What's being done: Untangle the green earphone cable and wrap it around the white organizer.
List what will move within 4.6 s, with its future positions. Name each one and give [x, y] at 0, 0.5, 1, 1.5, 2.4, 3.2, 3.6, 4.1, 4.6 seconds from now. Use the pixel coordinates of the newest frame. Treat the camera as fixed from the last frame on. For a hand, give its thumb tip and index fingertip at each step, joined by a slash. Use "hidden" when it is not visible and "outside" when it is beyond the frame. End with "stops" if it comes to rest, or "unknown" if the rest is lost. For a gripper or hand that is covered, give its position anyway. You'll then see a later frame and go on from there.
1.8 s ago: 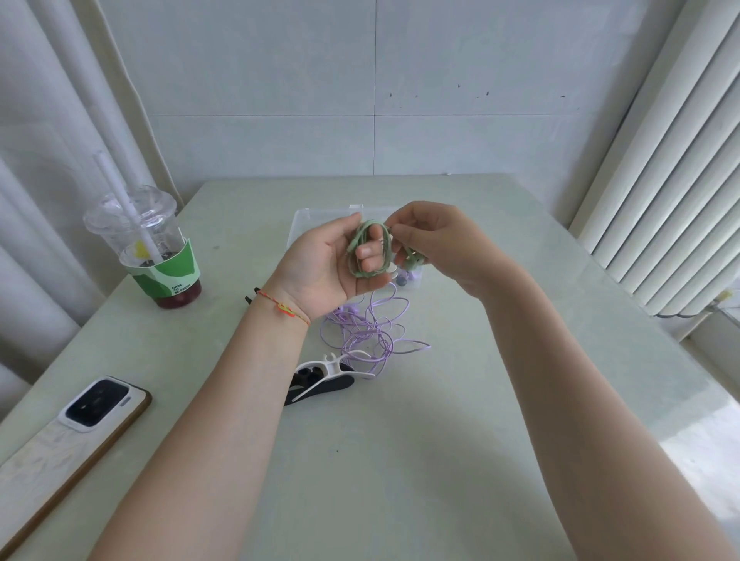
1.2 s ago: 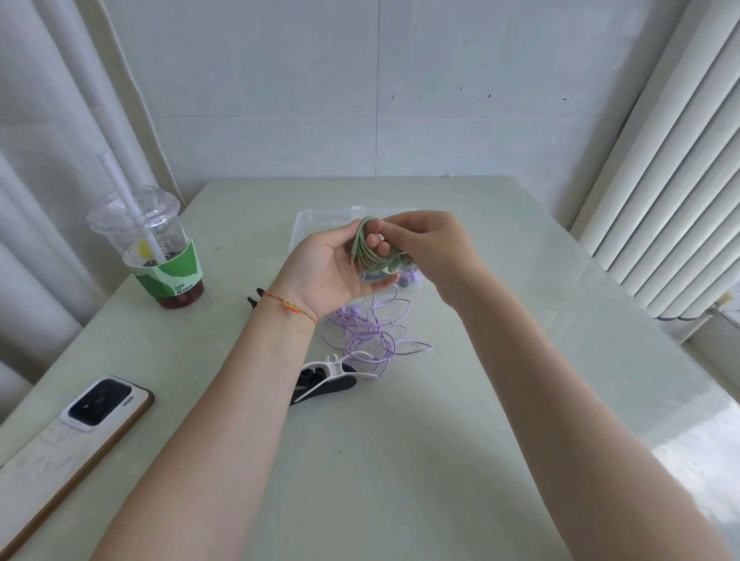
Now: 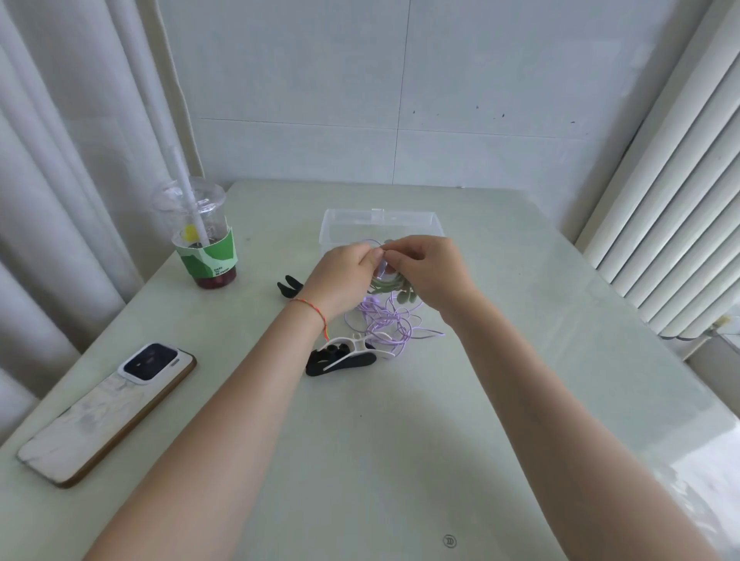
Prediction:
green earphones: [391, 281] [400, 289] [421, 293] [446, 286] [441, 288] [429, 290] [431, 289] [432, 289] [434, 273]
white cable organizer: [355, 349] [345, 356] [374, 320] [384, 287] [400, 271] [406, 295] [412, 291] stops
left hand: [375, 246]/[376, 273] [369, 360]/[352, 330] [369, 315]/[351, 309] [388, 283]/[392, 289] [387, 277]/[392, 283] [386, 293]/[415, 282] [406, 286]/[420, 279] [406, 285]/[421, 281] [420, 287]/[407, 271]
right hand: [393, 257]/[380, 255] [410, 272]/[399, 269] [430, 280]/[419, 278] [446, 271]/[434, 267] [434, 272]/[427, 269] [425, 275]/[412, 273] [417, 277]/[405, 275] [419, 276]/[411, 274] [441, 260]/[427, 255]

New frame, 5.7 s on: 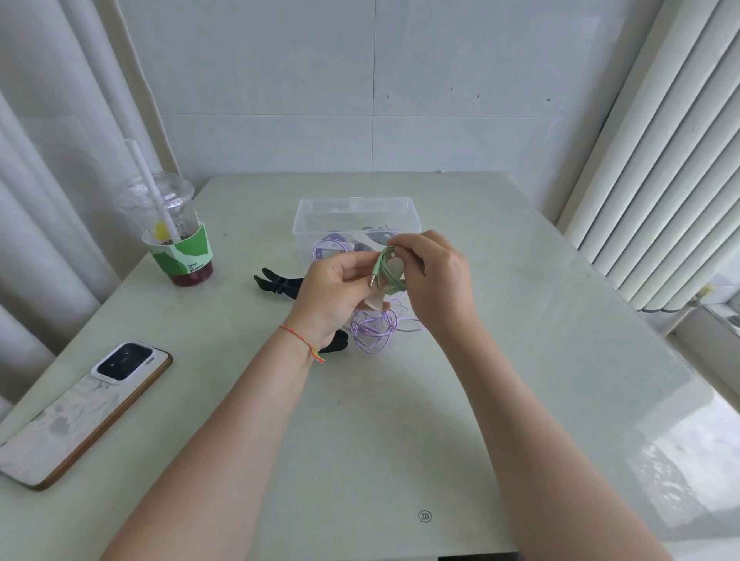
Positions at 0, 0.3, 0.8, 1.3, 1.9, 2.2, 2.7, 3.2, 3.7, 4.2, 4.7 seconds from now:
green earphones: [388, 272] [395, 273] [389, 284] [392, 286] [391, 276] [393, 273] [399, 281] [383, 272] [366, 254] [366, 248] [370, 229]
white cable organizer: [384, 285] [386, 285] [379, 296] [379, 293] [388, 262] [385, 265] [387, 277] [376, 263] [358, 248] [361, 248] [362, 227]
left hand: [385, 281]/[391, 259] [390, 270]/[403, 255] [384, 294]/[393, 271] [389, 295]/[383, 257] [379, 272]/[372, 246] [358, 250]/[383, 254] [378, 268]/[389, 268] [377, 278]/[385, 255] [359, 267]/[347, 243] [370, 266]/[345, 243] [370, 248]/[349, 222]
right hand: [406, 251]/[392, 244] [411, 250]/[396, 248] [398, 260]/[387, 259] [399, 265]/[392, 265] [404, 260]/[395, 261] [410, 258]/[400, 258] [403, 259]/[394, 257] [395, 254]/[390, 262] [402, 269]/[389, 259] [387, 270]/[387, 262] [392, 225]/[393, 240]

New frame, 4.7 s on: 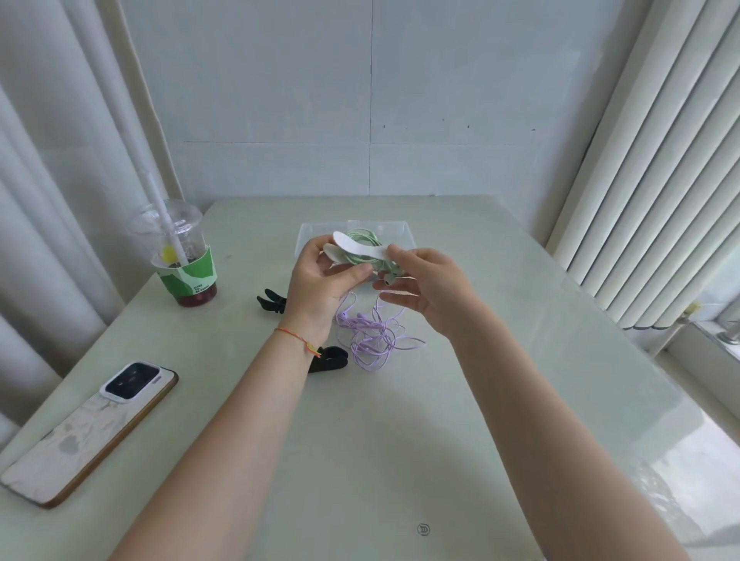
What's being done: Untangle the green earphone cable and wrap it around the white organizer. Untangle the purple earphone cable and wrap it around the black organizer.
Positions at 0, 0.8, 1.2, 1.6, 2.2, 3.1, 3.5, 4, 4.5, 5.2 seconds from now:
green earphones: [369, 254] [340, 197] [318, 223] [305, 233] [337, 228] stops
white cable organizer: [361, 251] [348, 201] [328, 229] [325, 243] [340, 240] stops
purple earphones: [375, 335] [375, 335] [375, 335] [375, 335] [373, 331] [386, 324] [386, 322] [412, 301] [417, 292] [421, 316]
left hand: [369, 271]/[349, 246] [310, 259]/[319, 251] [312, 255]/[320, 250] [313, 254]/[320, 250] [343, 267]/[353, 267] [372, 254]/[368, 243] [343, 230]/[340, 243] [337, 211]/[347, 207] [348, 245]/[346, 267] [366, 268]/[364, 259]
right hand: [389, 249]/[390, 263] [375, 203]/[380, 201] [352, 228]/[357, 226] [352, 244]/[350, 238] [359, 286]/[363, 288] [372, 253]/[373, 255] [392, 245]/[398, 248] [400, 222]/[401, 227] [398, 222]/[401, 227] [373, 259]/[375, 252]

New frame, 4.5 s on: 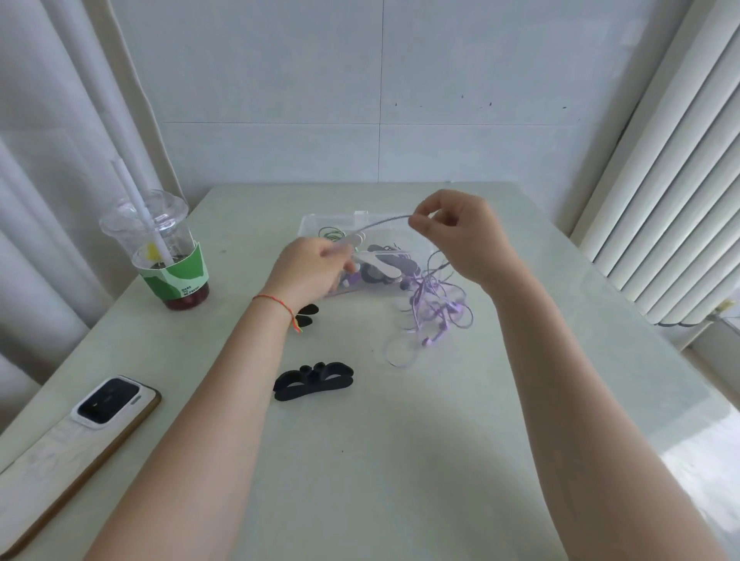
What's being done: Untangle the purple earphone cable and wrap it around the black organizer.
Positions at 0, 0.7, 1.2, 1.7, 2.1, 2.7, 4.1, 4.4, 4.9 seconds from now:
purple earphones: [435, 301] [438, 329] [386, 312] [359, 333] [353, 332] [371, 340] [391, 307] [386, 310] [388, 331]
left hand: [354, 246]/[352, 270] [376, 273]/[373, 262] [327, 229]/[329, 250] [398, 274]/[397, 292] [387, 272]/[372, 282] [391, 267]/[397, 274] [360, 263]/[374, 239] [365, 289]/[374, 269] [385, 311]/[392, 295]
right hand: [413, 220]/[418, 225] [384, 264]/[386, 255] [467, 198]/[462, 205] [428, 224]/[399, 214] [389, 256]/[395, 264] [404, 239]/[382, 236] [387, 286]/[400, 277] [402, 258]/[397, 269] [397, 250]/[389, 257]

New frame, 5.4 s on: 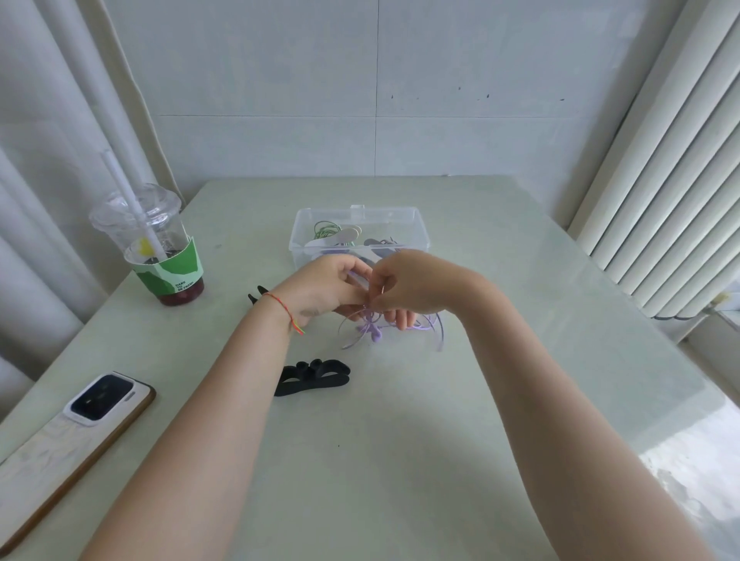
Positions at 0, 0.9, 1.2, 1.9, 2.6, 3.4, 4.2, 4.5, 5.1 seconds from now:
purple earphones: [382, 325] [380, 288] [381, 306] [368, 298] [369, 298] [375, 290] [364, 281] [366, 287] [356, 279]
left hand: [371, 299]/[376, 287] [364, 264]/[352, 283] [329, 303]/[338, 305] [383, 273]/[376, 264] [377, 250]/[385, 255] [380, 258]/[389, 266] [351, 230]/[360, 241] [366, 227]/[365, 251] [358, 233]/[361, 243]
right hand: [377, 304]/[378, 309] [438, 254]/[436, 267] [444, 254]/[441, 265] [397, 256]/[410, 253] [400, 238]/[398, 237] [399, 230]/[398, 235] [377, 259]/[384, 247] [375, 257]/[387, 246] [402, 237]/[418, 252]

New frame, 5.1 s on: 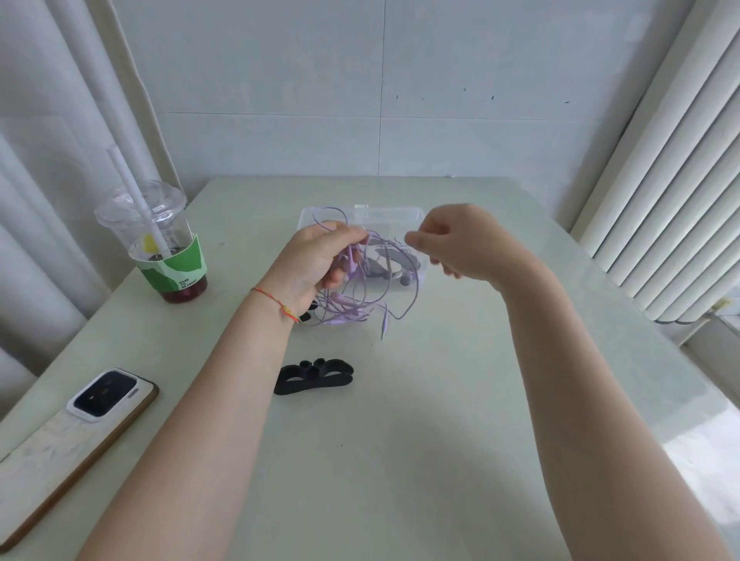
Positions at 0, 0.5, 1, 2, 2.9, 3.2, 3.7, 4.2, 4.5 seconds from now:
purple earphones: [361, 279] [368, 286] [367, 308] [397, 307] [378, 295] [372, 294] [367, 294] [376, 300] [374, 302]
left hand: [363, 233]/[366, 243] [342, 227]/[351, 236] [377, 240]/[380, 247] [394, 273]/[400, 263] [387, 258]/[394, 259] [375, 239]/[377, 241] [374, 246]/[379, 248] [375, 252]/[378, 259] [375, 248]/[382, 256]
right hand: [407, 237]/[423, 252] [425, 256]/[427, 264] [384, 262]/[389, 263] [395, 215]/[394, 240] [420, 211]/[414, 228] [371, 238]/[396, 229] [386, 240]/[378, 248] [398, 243]/[402, 240] [385, 254]/[370, 247]

